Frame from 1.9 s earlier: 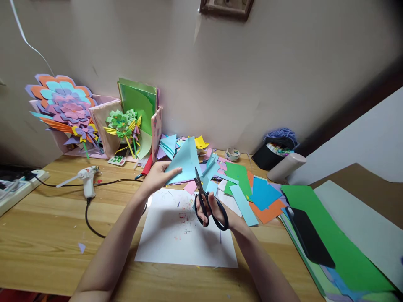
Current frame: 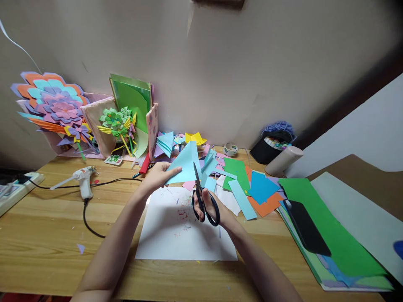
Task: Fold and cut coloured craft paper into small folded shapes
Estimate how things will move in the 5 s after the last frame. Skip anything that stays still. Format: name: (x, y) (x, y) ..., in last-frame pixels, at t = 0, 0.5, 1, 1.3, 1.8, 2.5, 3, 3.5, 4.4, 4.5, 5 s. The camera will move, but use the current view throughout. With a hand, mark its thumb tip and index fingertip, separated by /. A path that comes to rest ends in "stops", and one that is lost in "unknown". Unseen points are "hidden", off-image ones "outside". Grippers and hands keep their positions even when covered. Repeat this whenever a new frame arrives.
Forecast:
light blue folded paper triangle: (186, 165) (185, 166) (187, 168) (179, 178) (180, 182) (180, 186) (181, 188) (182, 188) (184, 194) stops
left hand: (183, 168)/(175, 177) (183, 169)/(175, 177) (186, 171)/(177, 179) (178, 163)/(176, 173) (184, 166)/(175, 176) (188, 168)/(178, 179) (189, 170)/(184, 181) (191, 170)/(185, 181) (190, 168)/(189, 179) (191, 168)/(190, 179) (192, 169)/(188, 182)
right hand: (206, 188)/(196, 202) (203, 190)/(196, 200) (200, 187)/(196, 199) (198, 194)/(195, 203) (202, 193)/(191, 205) (202, 192)/(195, 214) (202, 190)/(195, 212) (200, 191)/(196, 208) (204, 191)/(193, 207) (204, 191)/(193, 207) (204, 191)/(196, 211)

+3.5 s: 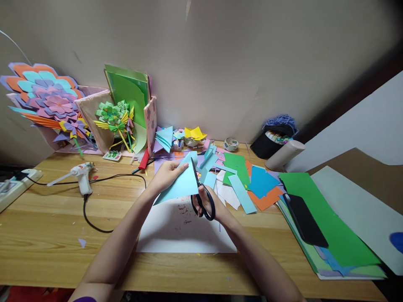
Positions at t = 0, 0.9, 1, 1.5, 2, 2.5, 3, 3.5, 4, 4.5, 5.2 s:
black-handled scissors: (200, 190) (201, 191) (201, 191) (201, 192) (202, 190) (204, 186) (234, 187) (248, 190) (239, 190) (241, 195) (241, 195)
light blue folded paper triangle: (181, 183) (184, 190) (184, 190) (183, 192) (183, 192) (177, 188) (169, 182) (169, 182) (167, 184) (162, 181) (159, 129)
wide light blue paper offcut: (208, 160) (208, 160) (208, 160) (208, 160) (208, 160) (208, 160) (208, 160) (215, 152) (206, 159) stops
light blue paper strip: (242, 194) (242, 194) (242, 194) (242, 194) (242, 194) (242, 194) (242, 194) (229, 165) (223, 166) stops
left hand: (190, 165)/(185, 177) (190, 163)/(188, 174) (190, 164)/(189, 175) (192, 165)/(187, 177) (194, 166)/(188, 179) (186, 163)/(180, 175) (195, 181)/(188, 170) (222, 163)/(216, 159) (169, 194)/(158, 180) (168, 179)/(171, 180) (160, 175)/(162, 180)
right hand: (200, 186)/(195, 203) (204, 187)/(193, 202) (204, 186)/(193, 202) (204, 186)/(195, 206) (203, 185)/(195, 203) (206, 179)/(198, 191) (225, 179)/(229, 190) (240, 182)/(241, 191) (238, 191)/(242, 193) (173, 196)/(175, 197) (175, 126)/(173, 125)

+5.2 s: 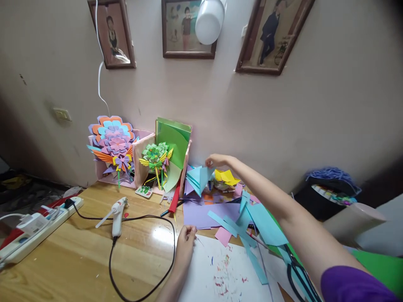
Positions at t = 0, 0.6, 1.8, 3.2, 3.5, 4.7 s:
stack of light blue paper triangles: (196, 180) (197, 185) (210, 233) (196, 176) (213, 217) (226, 248)
stack of purple paper triangles: (189, 187) (189, 187) (189, 187) (200, 172) (209, 216) (232, 237)
left hand: (196, 225)/(196, 231) (194, 225)/(194, 231) (200, 242)/(204, 229) (182, 226)/(179, 217) (194, 231)/(175, 210) (220, 263)/(216, 244)
right hand: (211, 169)/(209, 167) (198, 181)/(192, 175) (209, 237)/(208, 225) (192, 182)/(191, 179) (232, 226)/(228, 210) (246, 268)/(254, 252)

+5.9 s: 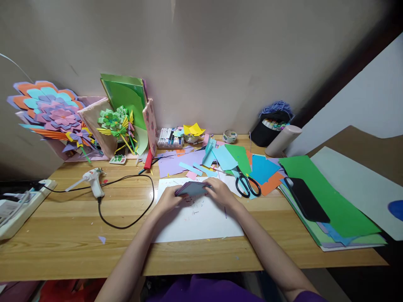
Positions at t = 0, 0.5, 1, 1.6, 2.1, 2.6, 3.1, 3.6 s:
stack of light blue paper triangles: (191, 190) (195, 168) (169, 136) (163, 136) stops
stack of purple paper triangles: (185, 189) (183, 164) hidden hidden hidden hidden hidden hidden
long purple paper sheet: (176, 164) (176, 164) (176, 164) (176, 164) (176, 164) (176, 164) (190, 161) (256, 139)
wide light blue paper offcut: (209, 154) (209, 154) (209, 154) (209, 154) (213, 150) (212, 146) hidden hidden
light blue paper strip: (224, 158) (224, 158) (224, 158) (224, 158) (224, 156) (240, 149) (237, 155) hidden
left hand: (188, 196)/(190, 193) (166, 178)/(165, 172) (156, 178)/(152, 172) (162, 177)/(161, 173) (212, 156)/(209, 151) (217, 159)/(215, 156) (200, 168)/(200, 159) (249, 152)/(245, 134)
right hand: (204, 188)/(201, 185) (205, 175)/(203, 170) (155, 134)/(155, 133) (168, 145)/(167, 153) (230, 161)/(234, 161) (244, 159)/(248, 159) (242, 173)/(248, 168) (247, 181)/(249, 176)

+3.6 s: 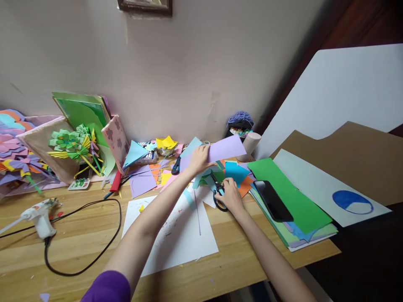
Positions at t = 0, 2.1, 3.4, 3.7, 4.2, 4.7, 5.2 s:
black-handled scissors: (219, 193) (211, 197) stops
long purple paper sheet: (217, 152) (211, 172) stops
black and blue pens: hidden (93, 171) (109, 196) (116, 192) stops
left hand: (217, 163)/(212, 146) (86, 191)/(95, 191) (131, 171)/(131, 171) (134, 187)/(135, 184) (162, 196)/(155, 181) (169, 189)/(164, 177) (159, 212)/(161, 197)
right hand: (220, 192)/(221, 186) (134, 160)/(129, 154) (137, 156)/(133, 154) (136, 167)/(133, 154) (193, 211)/(195, 191) (191, 190)/(192, 178) (188, 209)/(184, 195)

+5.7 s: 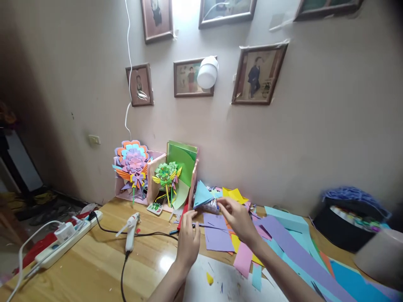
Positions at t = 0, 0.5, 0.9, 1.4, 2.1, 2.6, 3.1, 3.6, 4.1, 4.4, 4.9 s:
green paper sheet: (183, 161) (181, 161) (183, 162) (185, 155) (254, 214) (250, 286) (251, 295) outside outside outside outside
left hand: (197, 222)/(198, 212) (175, 182)/(176, 179) (176, 188)/(176, 184) (185, 188)/(186, 183) (221, 217)/(223, 212) (227, 256)/(237, 261) (234, 270)/(238, 269) (235, 274)/(235, 267) (237, 275)/(236, 266) (236, 274)/(236, 268) (225, 259)/(227, 258)
right hand: (221, 204)/(217, 203) (192, 161)/(192, 162) (194, 160)/(195, 159) (203, 143)/(201, 143) (324, 223)/(317, 221) outside outside/(266, 272) outside/(258, 285) outside/(257, 285) outside/(258, 288) outside/(253, 300)

